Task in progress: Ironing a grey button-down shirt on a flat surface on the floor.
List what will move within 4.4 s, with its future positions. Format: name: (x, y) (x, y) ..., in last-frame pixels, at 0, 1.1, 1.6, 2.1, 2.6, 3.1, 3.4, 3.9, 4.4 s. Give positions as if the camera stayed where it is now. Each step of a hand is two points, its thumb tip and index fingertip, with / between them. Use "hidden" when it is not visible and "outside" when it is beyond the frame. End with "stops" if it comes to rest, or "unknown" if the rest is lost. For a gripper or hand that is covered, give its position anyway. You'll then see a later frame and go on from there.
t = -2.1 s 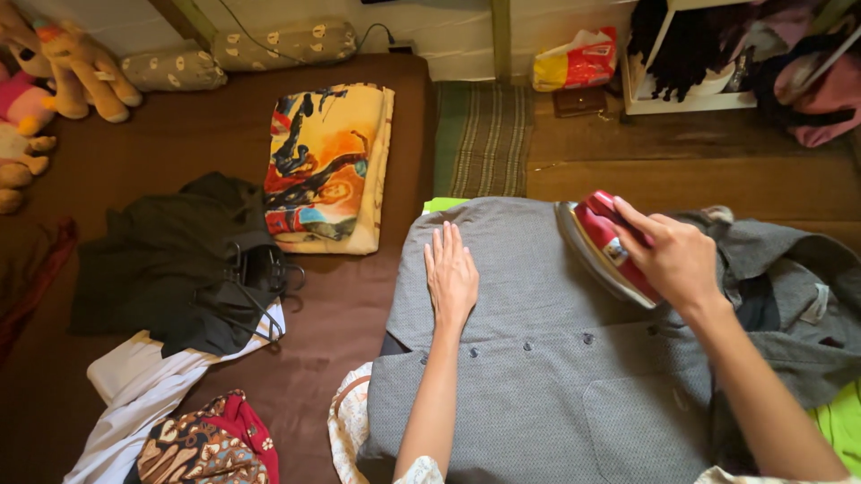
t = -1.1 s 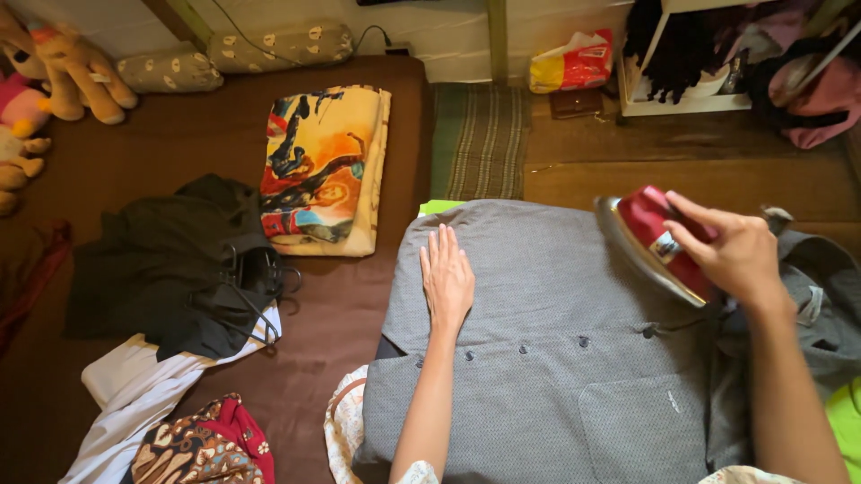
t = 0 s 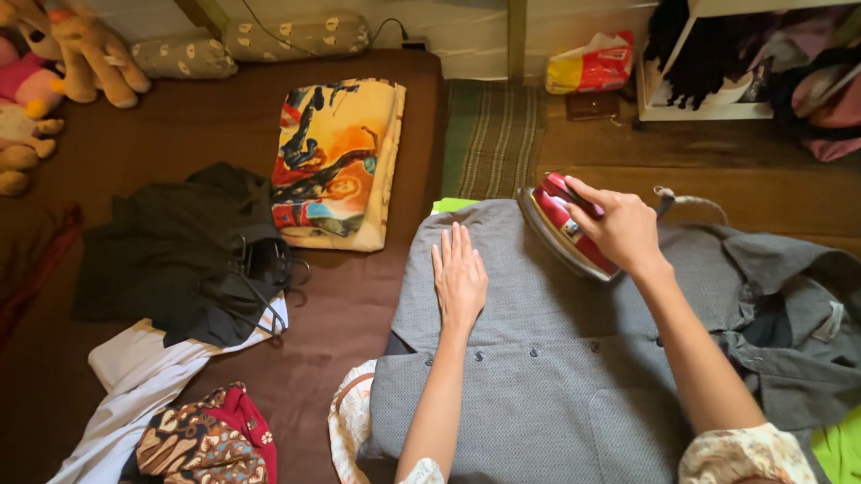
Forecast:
red clothes iron: (570, 229) (528, 223) (526, 251) (528, 265) (563, 283) (582, 287) (601, 257) (641, 250) (635, 253)
left hand: (475, 253)/(460, 227) (465, 253)/(449, 232) (460, 250)/(446, 233) (458, 247)/(442, 232) (448, 245)/(436, 230) (461, 256)/(446, 234) (460, 255)/(445, 234) (459, 254)/(444, 232) (478, 253)/(455, 230)
right hand: (569, 209)/(570, 180) (520, 204)/(521, 176) (520, 232)/(519, 203) (523, 251)/(515, 222) (563, 279)/(539, 249) (585, 278)/(563, 249) (602, 249)/(590, 216) (650, 245)/(632, 209) (643, 248)/(628, 214)

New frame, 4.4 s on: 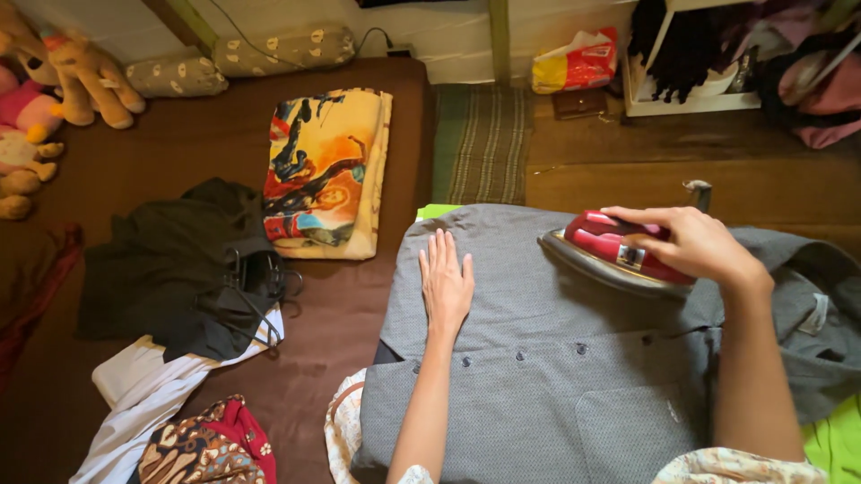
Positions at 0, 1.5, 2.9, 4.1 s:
red clothes iron: (622, 251) (657, 240) (556, 274) (556, 274)
right hand: (629, 246)/(613, 213) (660, 219)/(669, 183) (539, 256)/(532, 237) (538, 260)/(531, 239)

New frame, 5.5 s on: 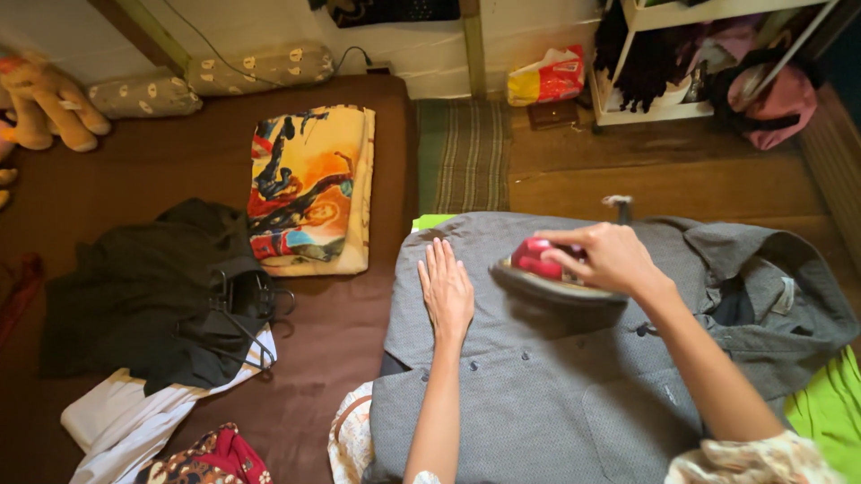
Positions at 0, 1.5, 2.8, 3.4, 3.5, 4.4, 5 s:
red clothes iron: (560, 272) (613, 263) (595, 271) (566, 273) (560, 267) (528, 268) (527, 268)
right hand: (548, 266)/(535, 247) (603, 246)/(596, 227) (588, 252)/(580, 233) (553, 264)/(547, 243) (541, 255)/(540, 234) (509, 251)/(508, 231) (505, 254)/(506, 233)

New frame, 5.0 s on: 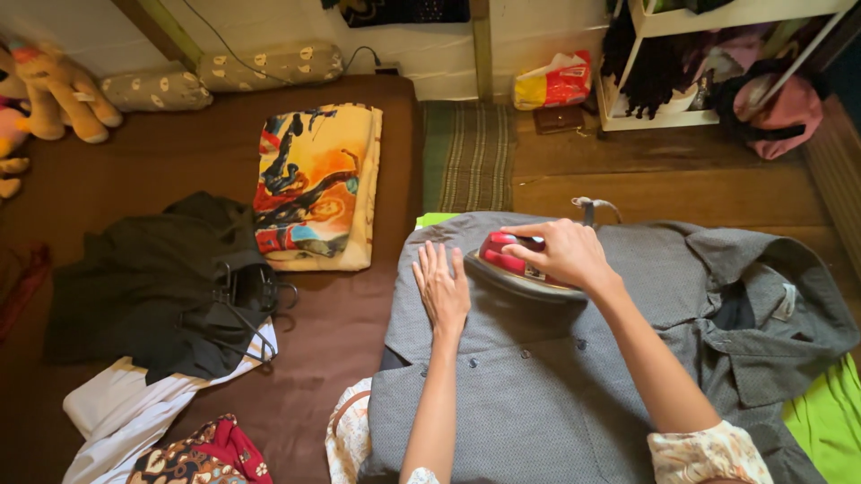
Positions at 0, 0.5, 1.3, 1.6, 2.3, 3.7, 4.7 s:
red clothes iron: (526, 268) (530, 271) (541, 252) (548, 267) (585, 249) (576, 264) (548, 267)
right hand: (504, 252)/(506, 231) (509, 252)/(510, 232) (522, 226)/(533, 208) (528, 249)/(531, 227) (568, 224)/(582, 205) (567, 241)/(566, 223) (536, 244)/(533, 227)

